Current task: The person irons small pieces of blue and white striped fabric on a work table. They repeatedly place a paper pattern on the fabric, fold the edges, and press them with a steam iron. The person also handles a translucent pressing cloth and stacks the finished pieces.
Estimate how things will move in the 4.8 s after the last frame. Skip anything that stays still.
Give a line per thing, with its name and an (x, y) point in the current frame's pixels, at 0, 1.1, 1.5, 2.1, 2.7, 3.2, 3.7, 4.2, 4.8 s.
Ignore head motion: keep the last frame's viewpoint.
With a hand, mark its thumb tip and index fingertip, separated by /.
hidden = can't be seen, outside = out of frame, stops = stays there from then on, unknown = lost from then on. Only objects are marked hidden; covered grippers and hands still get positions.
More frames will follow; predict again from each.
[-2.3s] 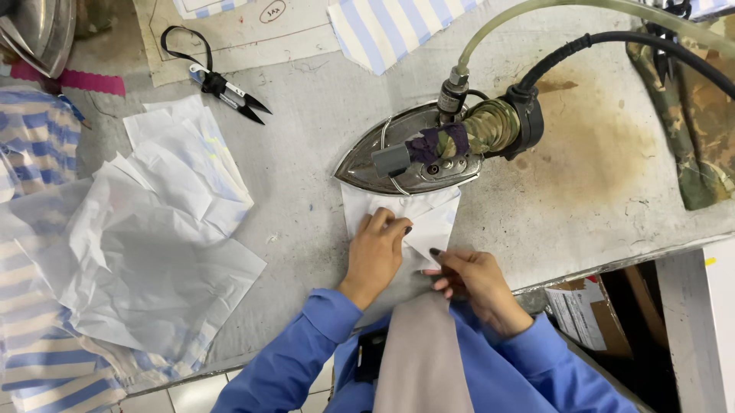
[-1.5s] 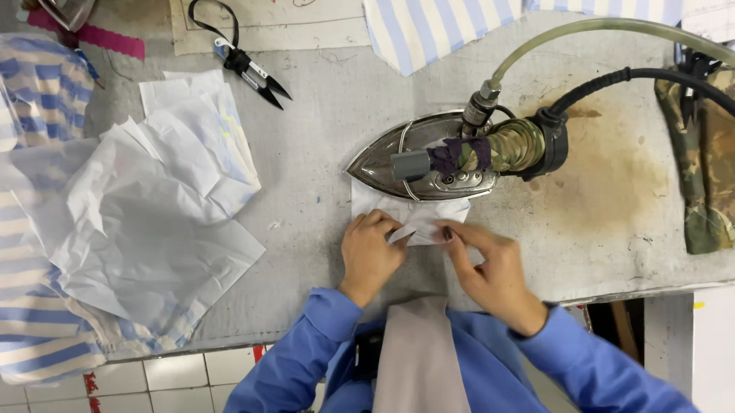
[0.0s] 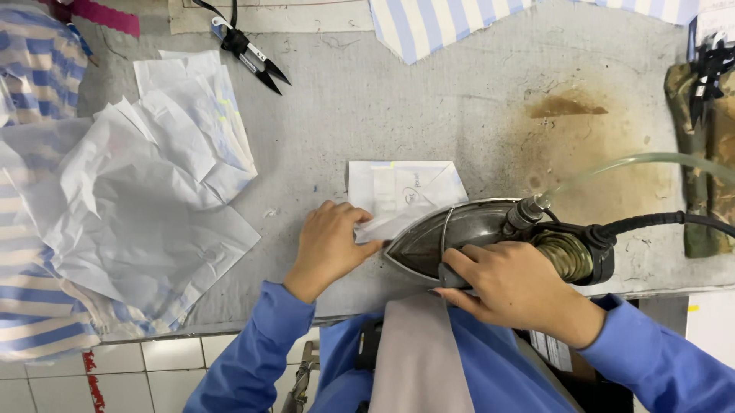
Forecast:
steam iron with camouflage-wrapped handle: (488, 244) (454, 249) (403, 221) (401, 220) (404, 223) (404, 223) (407, 221) (412, 219) (544, 203)
striped pocket piece with white backing: (402, 197) (387, 196) (380, 193) stops
left hand: (378, 243)/(366, 222) (353, 218)/(350, 227) (262, 259)/(262, 249) (264, 249)/(266, 240) (264, 253)/(264, 243) (262, 253)/(263, 243) (256, 255)/(258, 245) (247, 262)/(248, 251) (397, 241)/(341, 195)
right hand: (438, 291)/(447, 260) (400, 280)/(433, 263) (339, 254)/(363, 224) (343, 257)/(360, 227) (341, 259)/(359, 229) (343, 256)/(364, 231) (348, 250)/(365, 224) (351, 249)/(375, 223) (516, 209)/(530, 193)

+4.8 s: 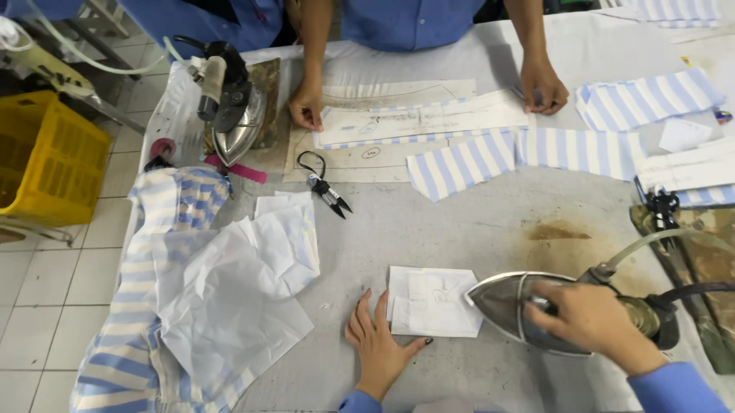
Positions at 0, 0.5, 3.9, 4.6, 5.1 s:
steam iron with camouflage-wrapped handle: (557, 312) (608, 293) (608, 293) (608, 293) (597, 290)
striped pocket piece with white backing: (433, 302) (441, 300) (414, 313) (419, 307) (417, 329)
left hand: (429, 337)/(384, 295) (427, 332)/(385, 294) (367, 303)/(358, 293) (406, 333)/(393, 307) (388, 344)/(371, 323)
right hand: (526, 309)/(537, 298) (498, 319)/(499, 299) (453, 299)/(451, 299) (452, 291)/(456, 276) (588, 266)/(595, 250)

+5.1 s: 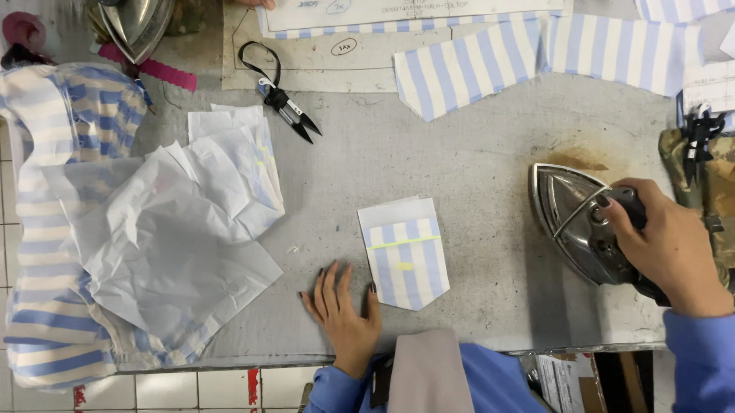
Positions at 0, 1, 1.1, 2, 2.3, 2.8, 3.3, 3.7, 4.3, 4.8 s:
steam iron with camouflage-wrapped handle: (606, 229) (426, 239) (444, 264) (609, 223) stops
striped pocket piece with white backing: (404, 254) (404, 254) (404, 254) (404, 254) (404, 254) (404, 254) (413, 262) (381, 296) (369, 288) (394, 282)
left hand: (370, 290)/(351, 269) (317, 289)/(303, 279) (309, 278)/(299, 270) (418, 252)/(402, 218) (414, 250)/(405, 216) (413, 250)/(404, 216) (409, 255)/(407, 228) (373, 305)/(369, 282) (325, 302)/(322, 301) (338, 293)/(339, 291)
right hand: (610, 208)/(620, 187) (370, 278)/(382, 253) (399, 320)/(414, 296) (456, 284)/(453, 276) (461, 281)/(454, 269) (459, 281)/(453, 270) (442, 274)/(448, 264) (438, 298)/(415, 290) (413, 288)/(411, 277) (446, 307)/(447, 291)

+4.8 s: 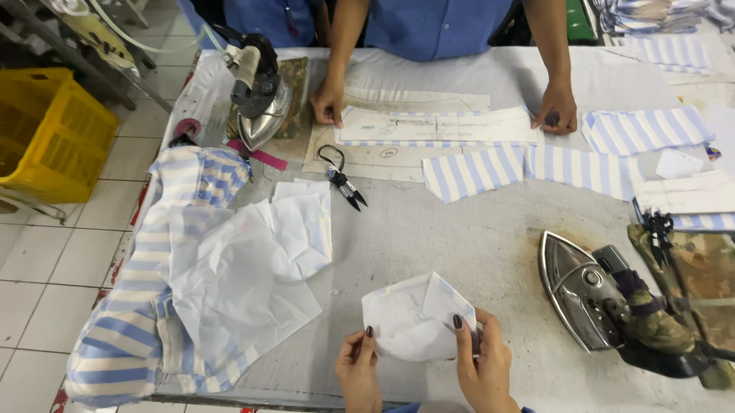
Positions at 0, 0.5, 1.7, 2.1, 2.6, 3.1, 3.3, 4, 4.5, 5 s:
striped pocket piece with white backing: (418, 318) (421, 326) (525, 301) (426, 294) (368, 331) (320, 277) (361, 258) (299, 236) (308, 216) (308, 216)
paper pocket pattern: hidden hidden (400, 331) (344, 302) stops
left hand: (367, 333)/(368, 333) (395, 342)/(379, 322) (378, 328)/(363, 306) (436, 338)/(427, 311) (364, 350)/(356, 338) (295, 285)/(293, 263) (297, 255)/(285, 239) (267, 269)/(262, 257) (212, 272)/(202, 263) (200, 302)/(167, 298)
right hand: (461, 327)/(462, 320) (468, 325)/(469, 325) (562, 301)/(567, 290) (472, 309)/(476, 290) (407, 324)/(402, 333) (341, 277)/(344, 272) (382, 262)/(385, 254) (314, 228)/(335, 209) (304, 175)/(286, 130) (282, 177)/(247, 124)

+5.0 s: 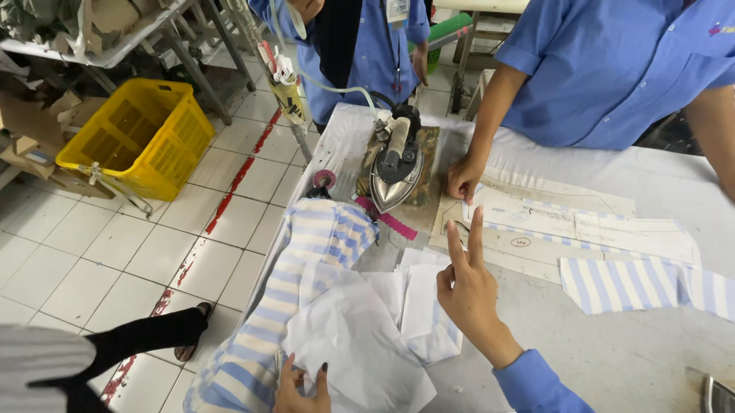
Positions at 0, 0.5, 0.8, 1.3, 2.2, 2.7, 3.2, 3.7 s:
crumpled translucent pressing sheet: (354, 350) (343, 355) (337, 355) (338, 375) outside outside outside outside
left hand: (321, 367)/(291, 355) (315, 382)/(295, 374) (293, 393)/(270, 382) outside/(264, 402) outside/(617, 408) outside outside outside
right hand: (456, 272)/(451, 224) (479, 356)/(466, 330) (548, 409)/(569, 389) outside outside outside outside outside

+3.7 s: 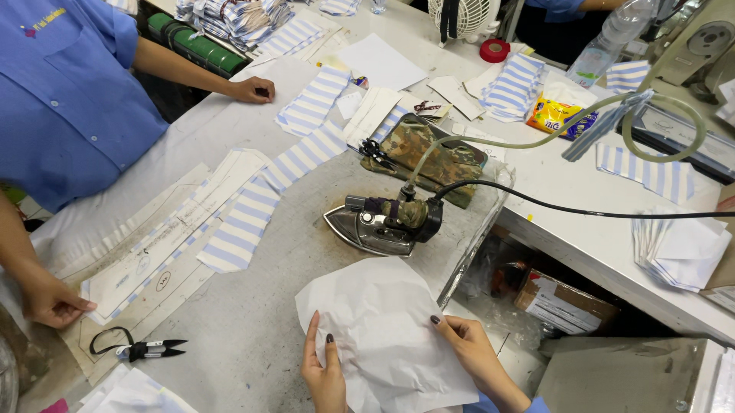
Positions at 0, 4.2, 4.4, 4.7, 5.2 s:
striped pocket piece with yellow sticker: hidden outside outside outside (324, 365)
right hand: (433, 317)/(445, 343) outside outside (286, 393)/(285, 412) (315, 334)/(313, 360)

